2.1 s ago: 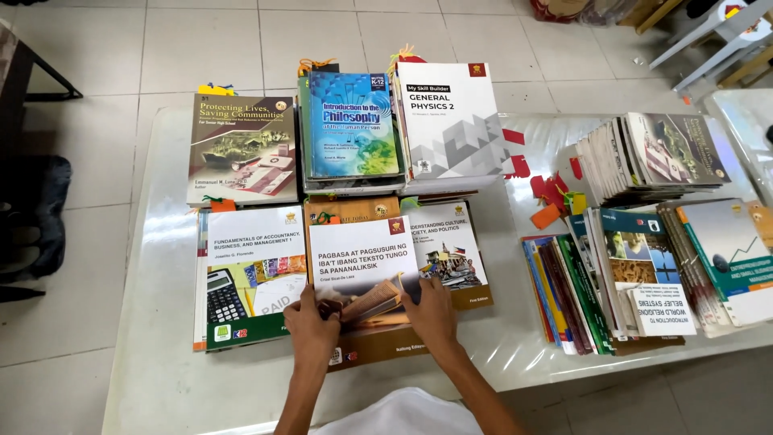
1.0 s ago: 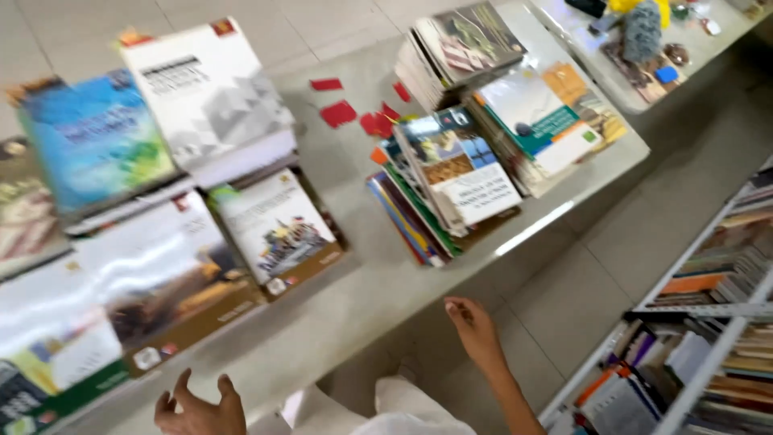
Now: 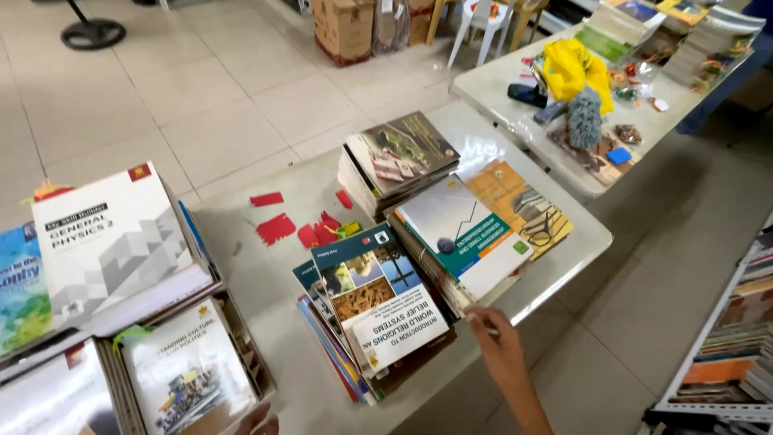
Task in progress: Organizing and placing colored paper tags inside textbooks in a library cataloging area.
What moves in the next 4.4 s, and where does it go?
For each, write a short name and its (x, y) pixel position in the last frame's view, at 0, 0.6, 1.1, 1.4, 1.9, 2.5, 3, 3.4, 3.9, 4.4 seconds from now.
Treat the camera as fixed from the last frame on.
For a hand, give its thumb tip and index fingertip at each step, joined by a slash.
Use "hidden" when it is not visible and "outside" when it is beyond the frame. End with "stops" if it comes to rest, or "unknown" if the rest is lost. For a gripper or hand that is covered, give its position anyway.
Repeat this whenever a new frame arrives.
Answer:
white and teal Entrepreneurship textbook: (464, 236) (464, 236) (464, 236) (456, 243) (460, 238) (439, 268) (367, 365) (347, 417) outside outside
right hand: (473, 321)/(468, 318) (494, 233)/(490, 231) (491, 203)/(487, 202) (472, 225)/(476, 211) (480, 225)/(482, 213) (460, 252)/(456, 236) (381, 358)/(379, 318) (353, 419)/(357, 368) outside/(283, 398) outside

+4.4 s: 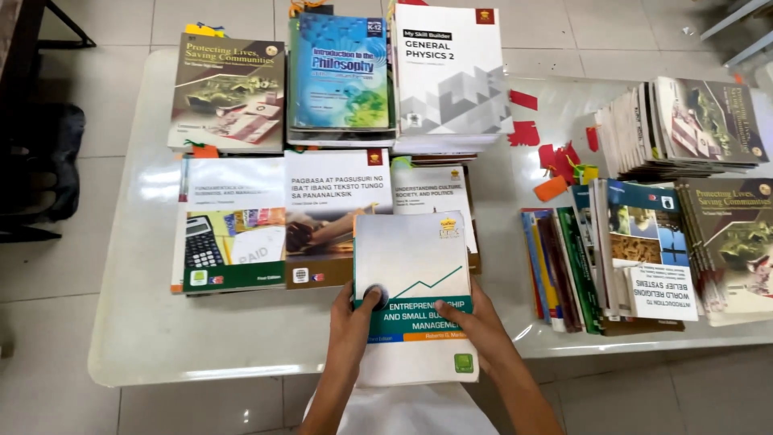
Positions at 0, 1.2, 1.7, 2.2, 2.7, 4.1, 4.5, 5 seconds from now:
white and teal Entrepreneurship textbook: (414, 298) (325, 231) (325, 231) (325, 231) (325, 231) (325, 231) (325, 231) (336, 231)
yellow paper tag: (588, 174) (588, 174) (588, 174) (582, 182) (581, 186) (506, 245) (466, 240) (426, 225)
left hand: (378, 290)/(373, 280) (430, 255)/(434, 250) (544, 166)/(551, 159) (577, 168)/(571, 165) (566, 185)/(559, 180) (482, 238)/(472, 236) (446, 234)/(437, 232) (352, 236)/(342, 222)
right hand: (434, 305)/(450, 270) (475, 266)/(477, 253) (649, 150)/(646, 144) (581, 174)/(583, 171) (589, 174)/(589, 170) (516, 253)/(514, 251) (473, 245)/(471, 243) (439, 235)/(438, 236)

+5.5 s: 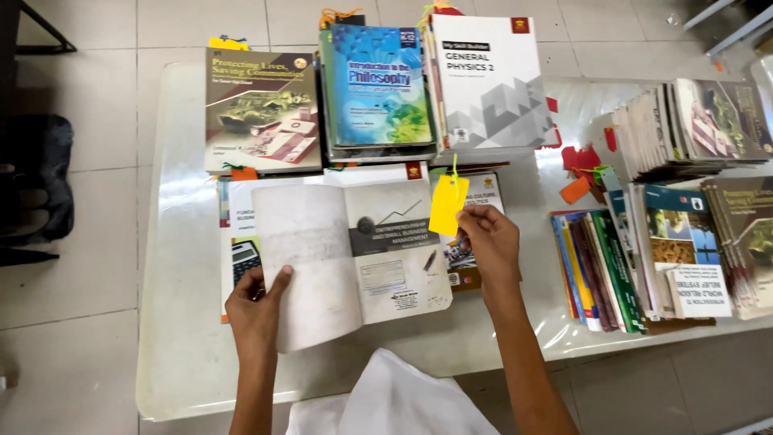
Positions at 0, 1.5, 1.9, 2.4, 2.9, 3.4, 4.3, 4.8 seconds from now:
white and teal Entrepreneurship textbook: (374, 256) (369, 238) (378, 231) (387, 238) (391, 245) (390, 244) (351, 245) (282, 180)
yellow paper tag: (448, 205) (351, 177) (357, 175) (351, 169) (351, 169) (351, 169) (323, 163) (231, 93)
left hand: (293, 271)/(284, 275) (298, 249)/(298, 245) (325, 243)/(324, 237) (371, 235)/(382, 237) (360, 286)/(349, 246) (353, 288)/(336, 249) (323, 264)/(304, 231) (255, 201)/(233, 178)
right hand: (457, 217)/(457, 214) (366, 192)/(369, 182) (370, 189)/(373, 180) (417, 198)/(415, 196) (427, 259)/(437, 253) (424, 258)/(438, 240) (386, 242)/(392, 228) (313, 190)/(325, 169)

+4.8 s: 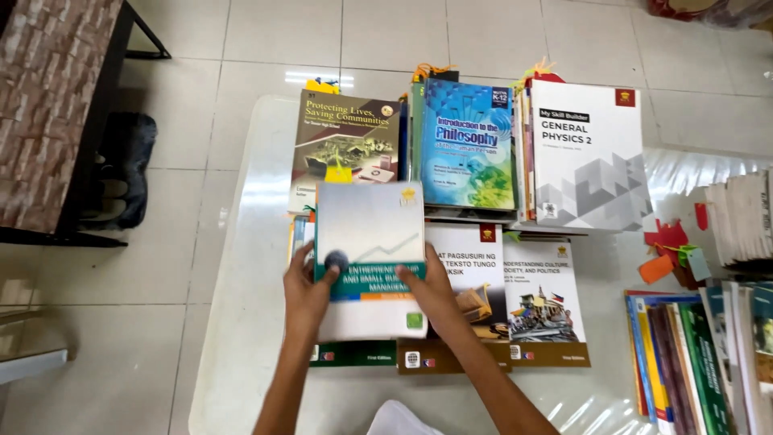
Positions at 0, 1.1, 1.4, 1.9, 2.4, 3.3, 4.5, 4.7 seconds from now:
white and teal Entrepreneurship textbook: (370, 260) (345, 155) stops
yellow paper tag: (338, 175) (327, 87) stops
left hand: (334, 270)/(314, 241) (308, 187)/(293, 164) (306, 259)/(294, 241) (300, 258)/(299, 250) (302, 228)/(297, 227) (315, 244)/(311, 241) (472, 315)/(473, 309) (542, 368)/(542, 365)
right hand: (395, 268)/(407, 244) (380, 202)/(378, 174) (417, 308)/(414, 286) (417, 318)/(419, 311) (341, 226)/(344, 227) (346, 245)/(347, 249) (497, 327)/(493, 322) (601, 397)/(593, 392)

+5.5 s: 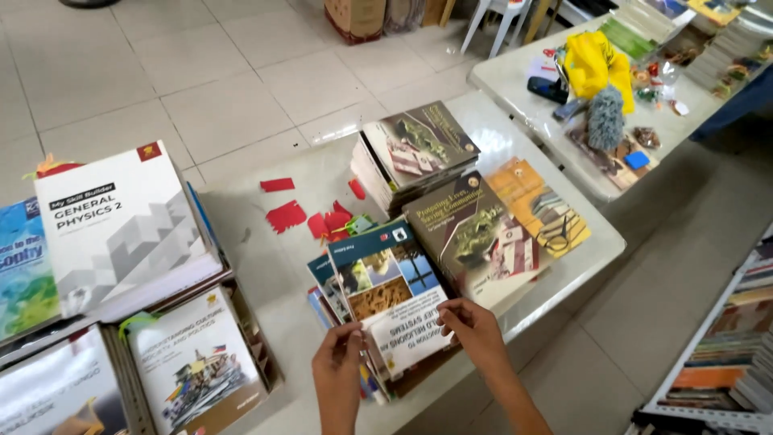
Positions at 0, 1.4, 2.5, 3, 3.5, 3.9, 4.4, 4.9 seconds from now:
olive Protecting Lives, Saving Communities textbook: (478, 239) (465, 235) (445, 259) (317, 357) (277, 433) outside (98, 431) (93, 425)
left hand: (354, 328)/(359, 322) (470, 246)/(459, 231) (414, 274)/(384, 268) (273, 399)/(228, 378) outside outside outside outside
right hand: (444, 307)/(439, 304) (490, 219)/(486, 198) (479, 229)/(472, 205) (356, 341)/(358, 293) (297, 416)/(303, 363) outside/(208, 390) (100, 429)/(121, 378) (105, 416)/(117, 386)

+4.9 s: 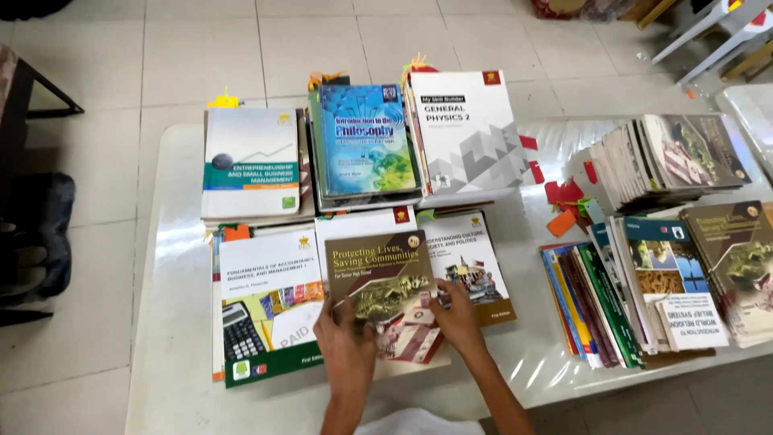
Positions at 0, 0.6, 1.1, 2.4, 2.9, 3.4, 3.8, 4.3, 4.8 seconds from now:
olive Protecting Lives, Saving Communities textbook: (384, 302) (375, 299) (382, 301) (354, 316) (388, 306) stops
left hand: (365, 326)/(343, 295) (431, 338)/(443, 329) (479, 352)/(475, 317) (435, 306)/(426, 286) (590, 269)/(585, 261) (591, 209)/(587, 208) (568, 199)/(560, 193) (538, 155)/(536, 135) (531, 167)/(534, 152)
right hand: (431, 300)/(436, 280) (432, 307)/(429, 296) (446, 315)/(418, 295) (507, 310)/(505, 297) (668, 242)/(660, 238) (631, 153)/(627, 153) (577, 142)/(576, 138) (558, 162)/(554, 140) (548, 162)/(547, 154)

